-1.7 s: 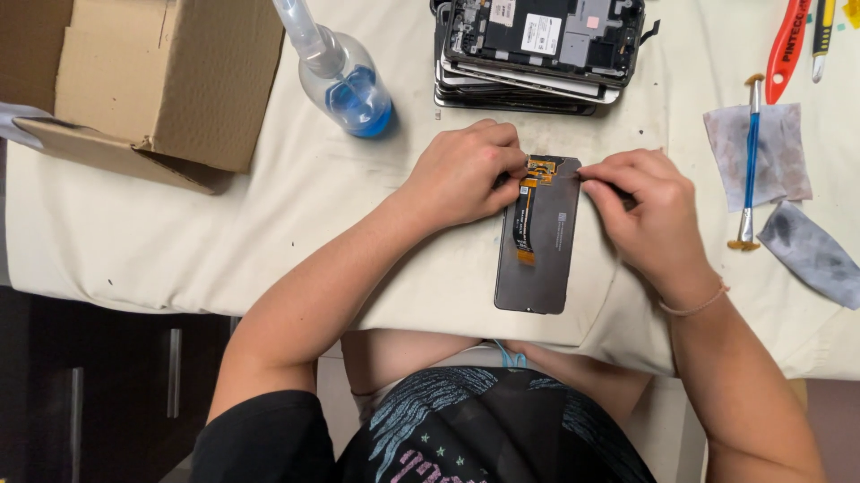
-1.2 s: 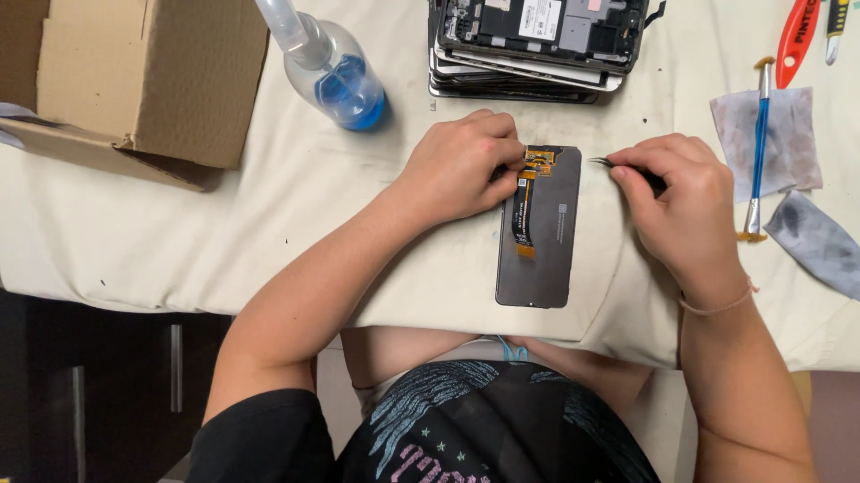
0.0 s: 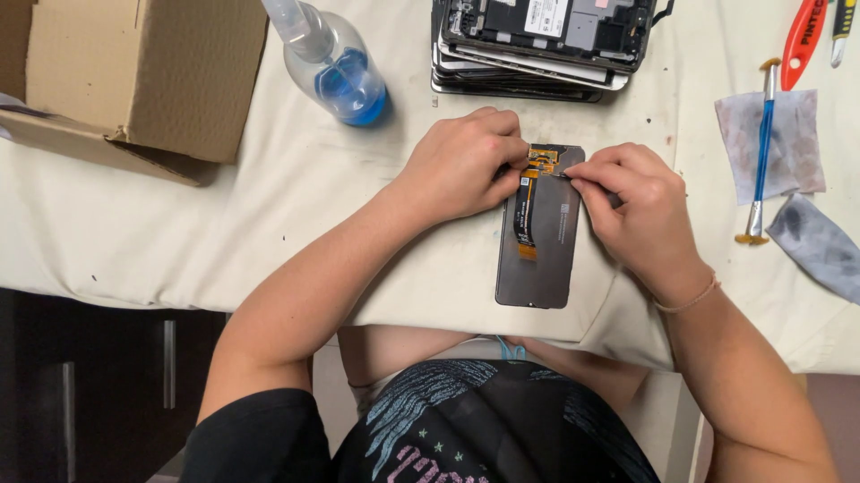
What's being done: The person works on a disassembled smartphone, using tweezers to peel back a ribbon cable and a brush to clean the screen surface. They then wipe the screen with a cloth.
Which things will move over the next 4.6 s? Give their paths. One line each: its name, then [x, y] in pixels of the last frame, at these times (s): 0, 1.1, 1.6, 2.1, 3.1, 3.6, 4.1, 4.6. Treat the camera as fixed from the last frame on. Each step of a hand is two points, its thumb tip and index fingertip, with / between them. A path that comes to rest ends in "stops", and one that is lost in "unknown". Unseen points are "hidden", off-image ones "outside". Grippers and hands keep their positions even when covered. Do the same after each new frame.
black curved tweezers: [611, 196] [655, 160] [618, 177] [616, 179] stops
left hand: [514, 170]/[509, 172] [510, 165]/[528, 170] [515, 166]/[522, 176] stops
right hand: [579, 174]/[572, 173] [622, 141]/[608, 132] [584, 155]/[571, 149] [582, 155]/[573, 150] [583, 150]/[572, 148] [583, 149]/[572, 146] [582, 151]/[572, 148] [582, 157]/[570, 153]

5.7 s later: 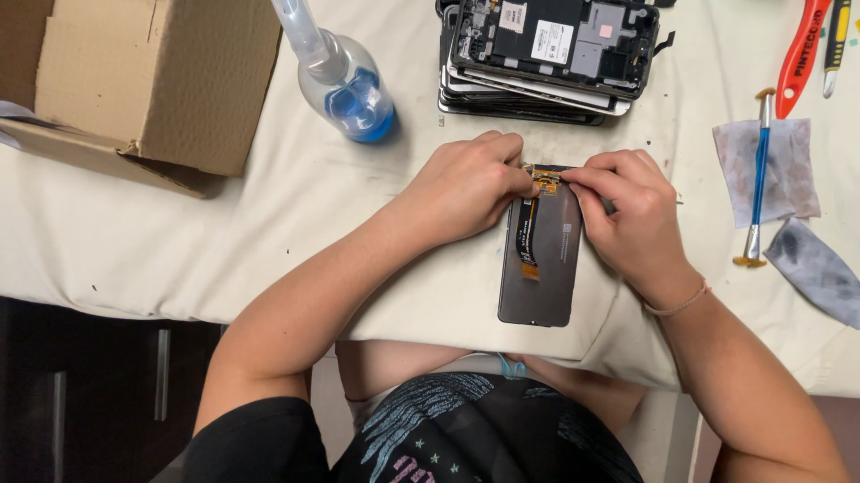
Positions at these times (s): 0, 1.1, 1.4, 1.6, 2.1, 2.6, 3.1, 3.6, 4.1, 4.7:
black curved tweezers: [607, 203] [621, 196] [599, 200] [597, 200] [593, 203] [590, 204] [589, 207] [594, 209] [592, 208] [607, 208]
right hand: [578, 176]/[567, 175] [596, 172]/[588, 161] [575, 176]/[561, 172] [574, 175]/[561, 174] [570, 176]/[558, 172] [567, 175]/[554, 174] [565, 179]/[553, 175] [572, 178]/[559, 175] [570, 176]/[556, 172] [585, 181]/[571, 176]

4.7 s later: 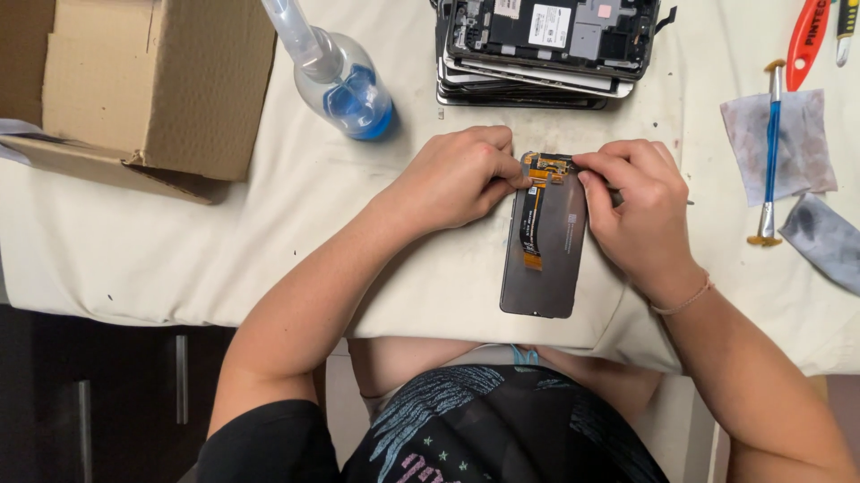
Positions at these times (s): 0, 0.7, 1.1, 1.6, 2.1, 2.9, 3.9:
black curved tweezers: [615, 193] [671, 178] [592, 183] [588, 183] [584, 184] [586, 184] [602, 179]
right hand: [591, 166]/[577, 162] [649, 156]/[635, 152] [562, 157]/[548, 153] [558, 157]/[545, 159] [557, 157]/[544, 159] [561, 157]/[547, 157] [572, 164]/[560, 162]

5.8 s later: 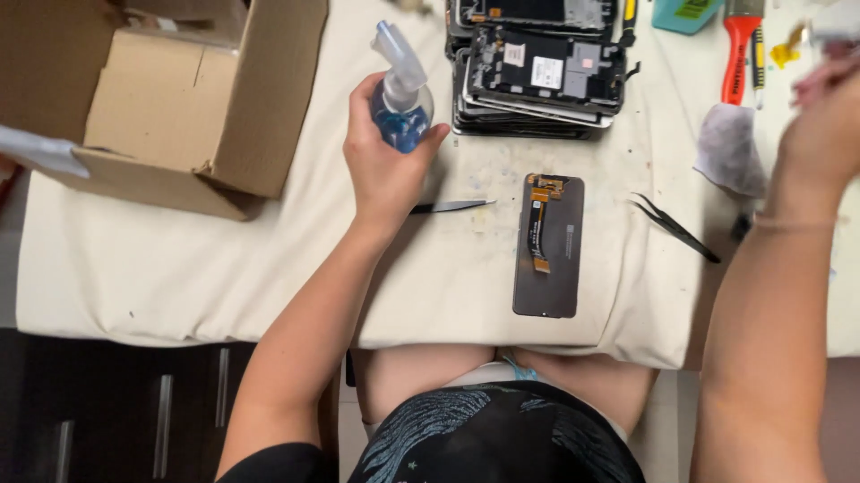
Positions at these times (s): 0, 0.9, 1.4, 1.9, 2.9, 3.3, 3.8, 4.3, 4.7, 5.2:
gray straight tweezers: [443, 207] [422, 206] stops
clear spray bottle of blue liquid: [402, 107] [385, 112] stops
blue double-ended brush: hidden hidden [626, 167] [618, 195] [618, 249] [609, 283] [628, 260] [625, 189] [619, 176] [638, 187]
left hand: [444, 125]/[388, 77] [496, 205]/[490, 203] [515, 259]/[540, 228] [511, 275]/[538, 236] [491, 310]/[538, 272] [490, 300]/[536, 270] [492, 287]/[543, 251] [495, 290]/[541, 259] [498, 293]/[542, 260] [502, 293]/[538, 265]

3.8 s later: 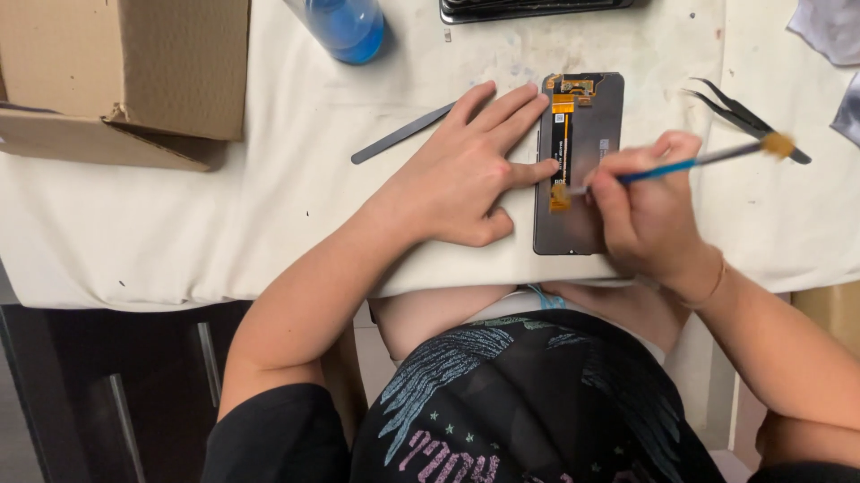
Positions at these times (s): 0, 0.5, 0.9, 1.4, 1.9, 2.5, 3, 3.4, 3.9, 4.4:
phone screen with orange ribbon cable: [578, 165] [575, 165] [574, 173] [572, 173] [572, 174] [571, 176] [574, 180] [574, 182] [576, 198] [575, 201]
blue double-ended brush: [672, 168] [673, 67] [665, 47] [691, 62] [696, 67] [697, 63] [729, 64] [799, 40] [811, 36] [830, 37]
left hand: [497, 218]/[560, 166] [501, 221]/[558, 177] [504, 225]/[558, 178] [508, 224]/[553, 184] [506, 226]/[552, 185] [506, 226]/[552, 186] [513, 213]/[553, 165] [548, 143]/[563, 113] [559, 173]/[595, 103] [532, 184]/[566, 144]
right hand: [609, 168]/[599, 178] [611, 88]/[593, 106] [615, 57]/[597, 80] [637, 73]/[614, 94] [644, 74]/[624, 96] [641, 73]/[611, 107] [668, 68]/[647, 81] [719, 38]/[700, 47] [725, 37]/[716, 52] [741, 33]/[732, 47]

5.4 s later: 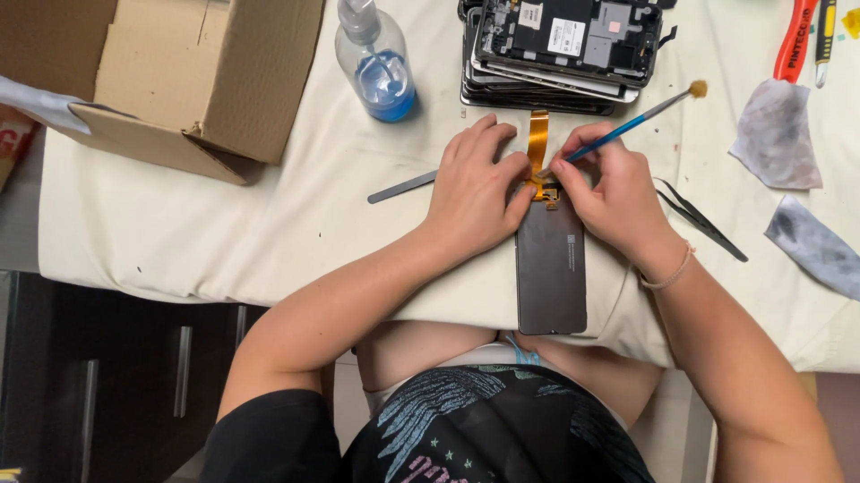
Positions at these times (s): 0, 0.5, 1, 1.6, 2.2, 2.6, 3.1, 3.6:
blue double-ended brush: [619, 131] [603, 159] [606, 134] [608, 113] [617, 122] [694, 167] [644, 223] [636, 218]
left hand: [530, 190]/[519, 176] [534, 188]/[498, 150] [538, 192]/[503, 137] [540, 197]/[513, 143] [542, 201]/[526, 126] [548, 204]/[548, 192] [552, 191]/[549, 199] [541, 194]/[555, 194]
right hand: [556, 163]/[568, 153] [537, 174]/[539, 171] [542, 156]/[543, 162] [546, 115]/[544, 120] [558, 124]/[556, 128] [594, 165]/[592, 168] [568, 201]/[568, 205] [571, 194]/[568, 198]

